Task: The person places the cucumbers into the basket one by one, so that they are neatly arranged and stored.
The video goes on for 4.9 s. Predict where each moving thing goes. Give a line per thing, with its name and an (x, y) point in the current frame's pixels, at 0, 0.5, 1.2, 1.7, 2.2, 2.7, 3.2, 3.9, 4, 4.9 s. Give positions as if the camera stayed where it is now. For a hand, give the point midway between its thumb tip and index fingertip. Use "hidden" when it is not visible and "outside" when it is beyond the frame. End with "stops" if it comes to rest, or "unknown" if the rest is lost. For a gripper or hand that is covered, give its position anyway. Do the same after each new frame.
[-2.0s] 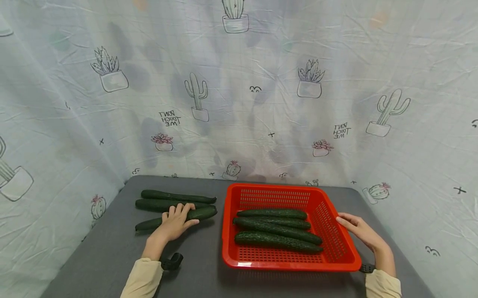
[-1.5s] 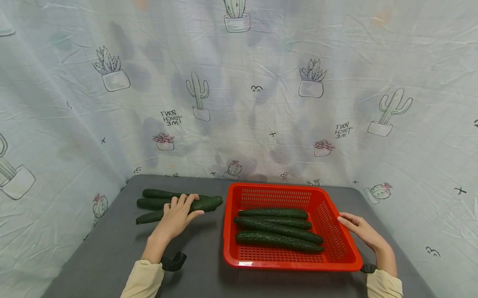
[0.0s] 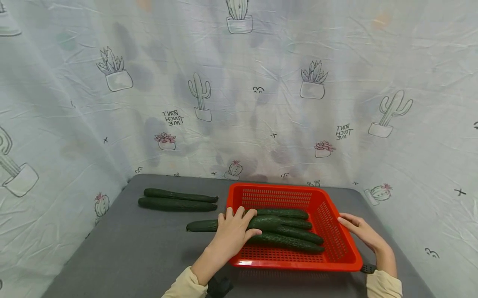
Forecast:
dark green cucumber: (235, 224) (260, 227) (282, 238) (283, 241) (281, 242) (281, 246) (282, 252) (284, 257) stops
left hand: (257, 226) (282, 231) (305, 243) (308, 248) (305, 248) (304, 248) (302, 249) (296, 242) (293, 241) (246, 227)

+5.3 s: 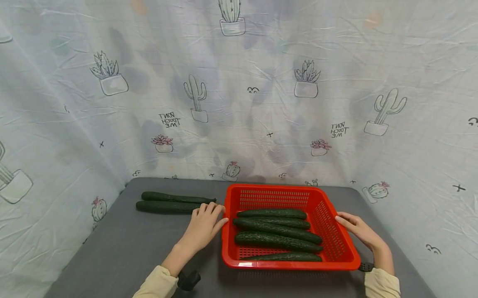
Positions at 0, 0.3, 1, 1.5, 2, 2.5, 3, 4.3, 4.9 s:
dark green cucumber: (175, 207) (175, 207) (175, 207) (175, 207) (176, 207) (175, 208) (175, 211) (176, 203) (187, 195)
left hand: (224, 219) (208, 219) (187, 214) (179, 209) (178, 209) (178, 210) (178, 211) (182, 203) (194, 196)

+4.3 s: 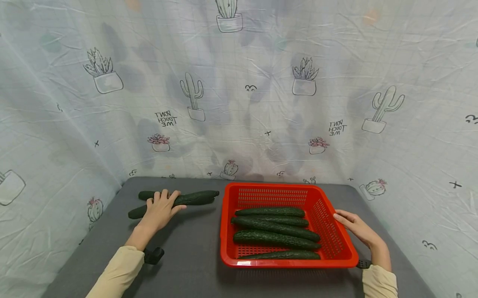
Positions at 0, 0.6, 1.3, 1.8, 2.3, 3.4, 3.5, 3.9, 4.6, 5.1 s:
dark green cucumber: (173, 203) (185, 195) (211, 191) (228, 189) (247, 191) (274, 200) (276, 201) (274, 205) (272, 212) (272, 212)
left hand: (180, 202) (191, 196) (216, 191) (235, 189) (254, 192) (282, 202) (284, 203) (282, 205) (281, 211) (281, 211)

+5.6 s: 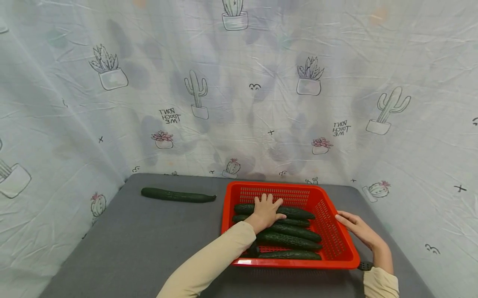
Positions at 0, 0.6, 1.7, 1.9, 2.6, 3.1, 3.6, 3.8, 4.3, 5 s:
left hand: (283, 210) (284, 206) (269, 189) (264, 188) (244, 183) (231, 185) (216, 192) (210, 193) (194, 193) (183, 197)

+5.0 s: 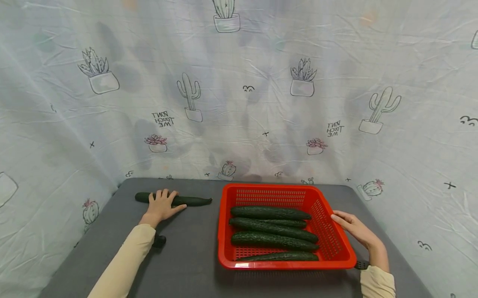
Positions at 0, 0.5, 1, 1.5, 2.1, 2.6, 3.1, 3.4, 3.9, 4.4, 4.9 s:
dark green cucumber: (173, 199) (173, 200) (173, 201) (171, 202) (172, 196) (174, 194) (179, 192) (184, 192) (194, 193) (207, 193) (227, 192)
left hand: (178, 201) (176, 201) (176, 201) (176, 200) (177, 192) (179, 191) (185, 189) (190, 190) (201, 191) (216, 189) (235, 188)

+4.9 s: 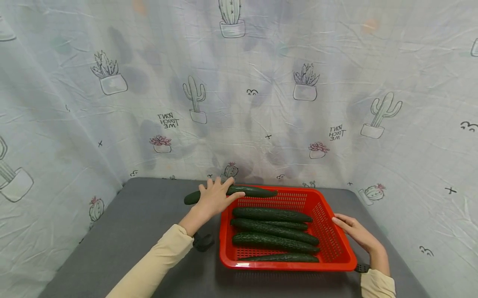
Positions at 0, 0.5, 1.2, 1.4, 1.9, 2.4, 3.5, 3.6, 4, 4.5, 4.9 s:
dark green cucumber: (230, 191) (253, 194) (275, 203) (277, 208) (275, 215) (272, 220) stops
left hand: (237, 188) (261, 191) (283, 202) (286, 206) (284, 213) (283, 220) (279, 223) (279, 222) (278, 223) (275, 220) (267, 214)

